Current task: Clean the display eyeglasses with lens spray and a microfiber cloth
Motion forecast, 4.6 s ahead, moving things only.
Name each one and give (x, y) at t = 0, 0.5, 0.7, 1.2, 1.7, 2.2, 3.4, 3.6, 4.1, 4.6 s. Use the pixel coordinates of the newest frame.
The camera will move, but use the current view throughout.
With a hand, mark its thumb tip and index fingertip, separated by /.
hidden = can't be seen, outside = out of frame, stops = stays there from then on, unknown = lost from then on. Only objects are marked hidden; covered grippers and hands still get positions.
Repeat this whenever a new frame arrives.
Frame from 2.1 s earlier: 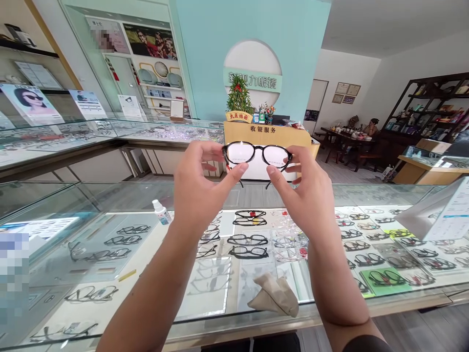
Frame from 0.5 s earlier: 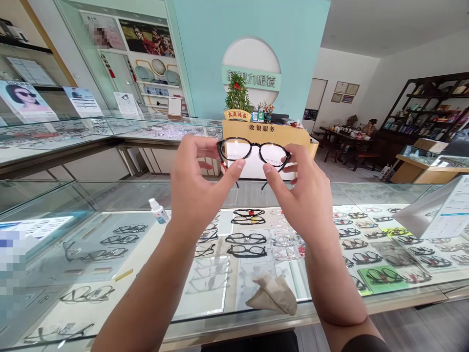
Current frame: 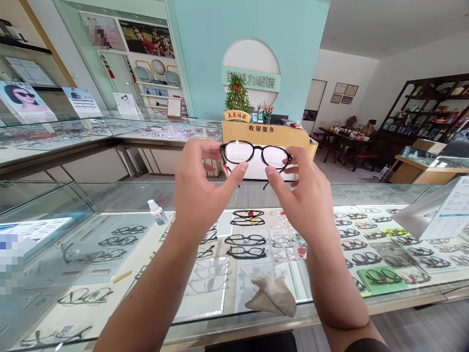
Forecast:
round black eyeglasses with orange tag: (257, 154) (258, 154) (258, 154) (256, 148) (250, 149) (243, 150) (248, 153) (249, 153) (258, 167) (259, 167)
left hand: (246, 166)/(224, 150) (248, 166)/(225, 150) (252, 168)/(225, 148) (248, 168)/(220, 139) (247, 165)/(217, 139) (244, 164)/(210, 140) (248, 165)/(213, 139) (247, 166)/(214, 138) (259, 183)/(237, 152) (257, 181)/(236, 151)
right hand: (268, 168)/(279, 155) (270, 167)/(279, 155) (270, 168)/(276, 158) (266, 165)/(279, 142) (262, 164)/(276, 139) (257, 166)/(272, 141) (287, 151)/(268, 147) (287, 152)/(275, 145) (265, 168)/(262, 171) (263, 168)/(261, 173)

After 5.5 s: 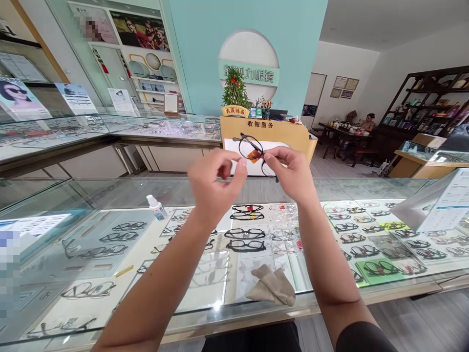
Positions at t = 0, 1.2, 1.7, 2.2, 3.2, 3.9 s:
round black eyeglasses with orange tag: (260, 156) (249, 191) (245, 221) (242, 226) stops
black eyeglasses with yellow tag: (247, 216) (247, 216) (247, 216) (253, 214) (250, 160) (242, 153)
left hand: (248, 161)/(241, 165) (247, 181)/(247, 186) (246, 222)/(247, 223) (244, 221)/(245, 219) (244, 165)/(241, 169) (247, 163)/(238, 164)
right hand: (264, 155)/(260, 161) (265, 153)/(283, 172) (262, 151)/(291, 176) (272, 147)/(300, 177) (316, 123)/(298, 165) (262, 170)/(276, 160)

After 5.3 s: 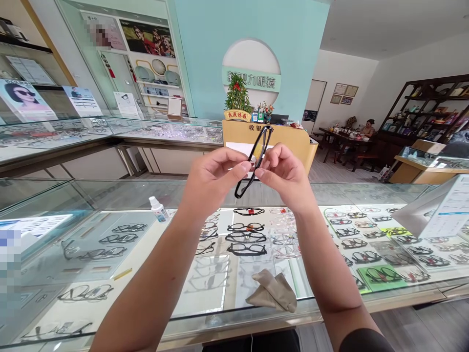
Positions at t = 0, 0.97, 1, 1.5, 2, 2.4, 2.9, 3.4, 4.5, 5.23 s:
black eyeglasses with yellow tag: (254, 162) (247, 159) (247, 160) (256, 162) (219, 137) (249, 158) (255, 160) (280, 180) (241, 208) (242, 207)
small lens spray bottle: (158, 210) (158, 210) (158, 210) (158, 210) (158, 210) (158, 210) (158, 210) (159, 208) (216, 215) (222, 213)
left hand: (256, 166)/(247, 167) (250, 163)/(244, 165) (251, 165)/(246, 166) (257, 168)/(251, 169) (225, 142)/(223, 146) (253, 165)/(247, 165) (220, 164)/(220, 160) (173, 209)/(163, 203) (207, 187)/(221, 216) (220, 195)/(227, 216)
right hand: (251, 173)/(275, 169) (281, 154)/(286, 164) (274, 156)/(281, 164) (269, 159)/(275, 136) (273, 165)/(267, 157) (244, 175)/(242, 150) (248, 178)/(243, 162) (277, 189)/(273, 187) (244, 216)/(237, 219) (245, 215)/(237, 216)

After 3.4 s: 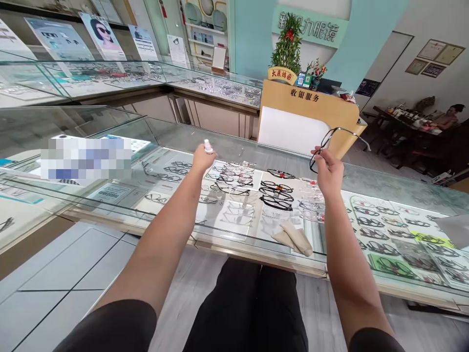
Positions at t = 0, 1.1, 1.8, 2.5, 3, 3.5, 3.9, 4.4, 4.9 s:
black eyeglasses with yellow tag: (322, 150) (282, 165) (284, 164) (293, 160) (295, 159) (314, 155) (319, 153) (318, 154) (311, 155)
small lens spray bottle: (208, 152) (260, 164) (263, 164) (225, 155) (205, 150) (210, 152) stops
beige microfiber cloth: (295, 239) (295, 239) (295, 239) (295, 239) (295, 239) (295, 239) (299, 239) (290, 226) (276, 171)
left hand: (218, 156)/(210, 149) (258, 138)/(261, 168) (266, 149)/(265, 170) unknown
right hand: (318, 158)/(313, 155) (284, 172)/(276, 173) (285, 171)/(277, 171) (294, 166)/(284, 162) (298, 166)/(287, 161) (315, 162)/(306, 154) (320, 160)/(310, 154) (319, 160)/(309, 154) (313, 162)/(302, 157)

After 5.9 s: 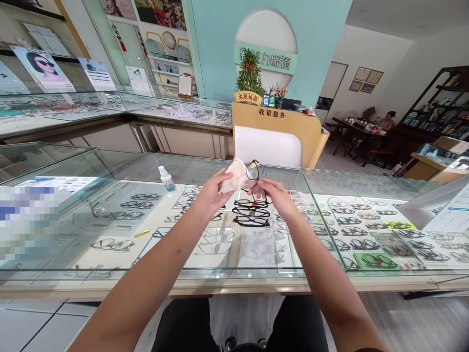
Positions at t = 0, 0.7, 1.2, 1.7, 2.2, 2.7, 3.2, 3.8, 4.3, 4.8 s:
black eyeglasses with yellow tag: (256, 182) (251, 183) (250, 184) (249, 186) (249, 187) (249, 187) (251, 187) (246, 190) stops
beige microfiber cloth: (236, 176) (237, 180) (246, 178) (247, 179) (244, 182) (246, 179) (246, 180) (243, 183) stops
left hand: (235, 175)/(230, 173) (242, 172)/(243, 173) (247, 181)/(245, 177) (251, 182)/(246, 184) (242, 173)/(243, 186) (253, 185)/(245, 185) (245, 183)/(244, 186) (240, 175)/(242, 189) (250, 184)/(243, 186) (240, 172)/(240, 186)
right hand: (257, 181)/(250, 190) (252, 187)/(246, 195) (251, 190)/(245, 197) (248, 192)/(243, 200) (249, 192)/(244, 201) (247, 192)/(244, 202) (252, 190)/(248, 201) (245, 193)/(240, 205) stops

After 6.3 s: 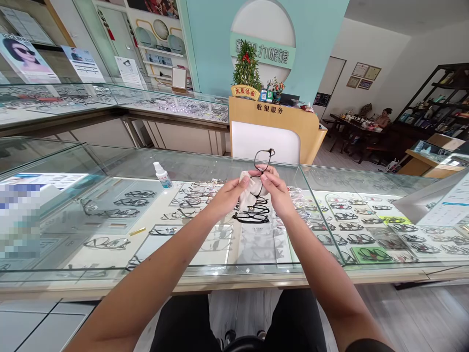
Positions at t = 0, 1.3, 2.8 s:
beige microfiber cloth: (248, 189) (249, 190) (249, 198)
left hand: (251, 178)/(253, 189) (261, 191)/(258, 190) (250, 177)/(245, 192)
right hand: (261, 175)/(248, 177) (259, 175)/(248, 184) (253, 179)/(249, 196)

